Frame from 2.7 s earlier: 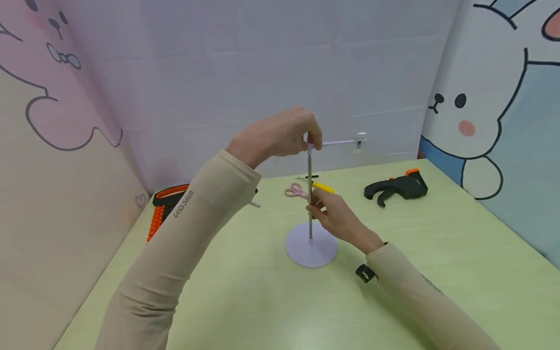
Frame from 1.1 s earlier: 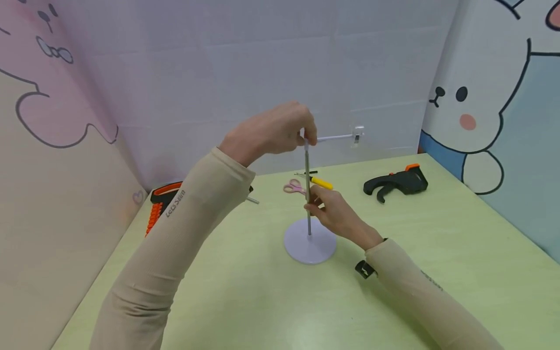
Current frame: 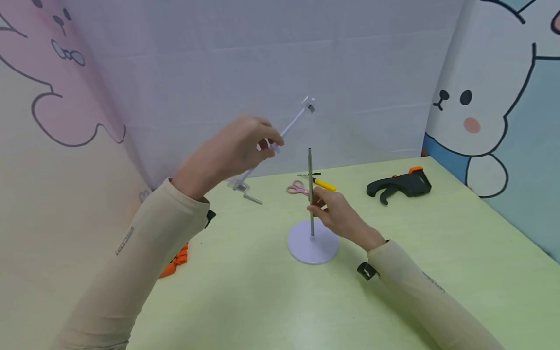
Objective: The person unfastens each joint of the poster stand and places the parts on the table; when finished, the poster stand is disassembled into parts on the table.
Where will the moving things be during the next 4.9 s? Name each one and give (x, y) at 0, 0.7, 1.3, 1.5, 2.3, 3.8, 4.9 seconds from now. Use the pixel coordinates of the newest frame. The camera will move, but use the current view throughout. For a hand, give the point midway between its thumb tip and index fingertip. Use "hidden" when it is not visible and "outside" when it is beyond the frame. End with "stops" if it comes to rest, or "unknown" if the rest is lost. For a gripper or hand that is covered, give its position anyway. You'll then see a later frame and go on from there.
white crossbar with clear clips: (274, 145) (258, 166) (249, 190) (247, 201) (246, 228) (245, 245) (250, 233)
left hand: (278, 153) (260, 173) (252, 194) (250, 205) (248, 229) (244, 244) (297, 235)

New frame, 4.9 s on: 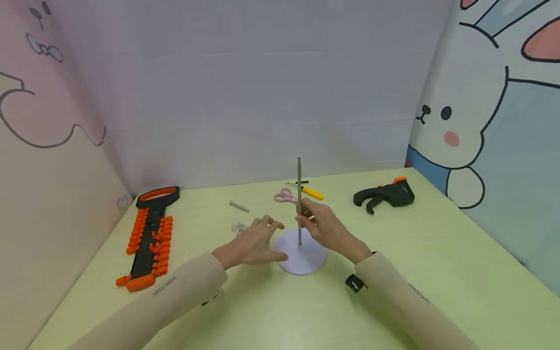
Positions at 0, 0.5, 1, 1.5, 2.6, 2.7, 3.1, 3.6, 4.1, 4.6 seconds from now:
silver metal rod: (299, 202) (300, 202) (299, 202) (300, 202) (299, 202) (300, 200) (299, 200) (297, 198) (311, 189) (321, 193)
left hand: (284, 243) (289, 253) stops
right hand: (294, 218) (295, 218) (294, 218) (296, 217) (295, 216) (295, 216) (295, 215) (294, 211) (309, 199) (316, 206)

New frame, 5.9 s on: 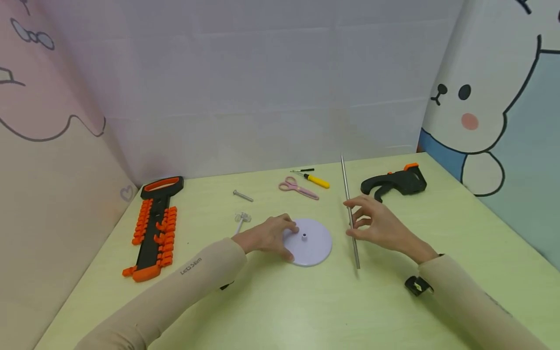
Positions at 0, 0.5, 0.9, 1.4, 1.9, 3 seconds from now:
silver metal rod: (350, 212) (357, 223) (363, 231) (360, 235) stops
right hand: (343, 219) (351, 229) (357, 234) (354, 238) stops

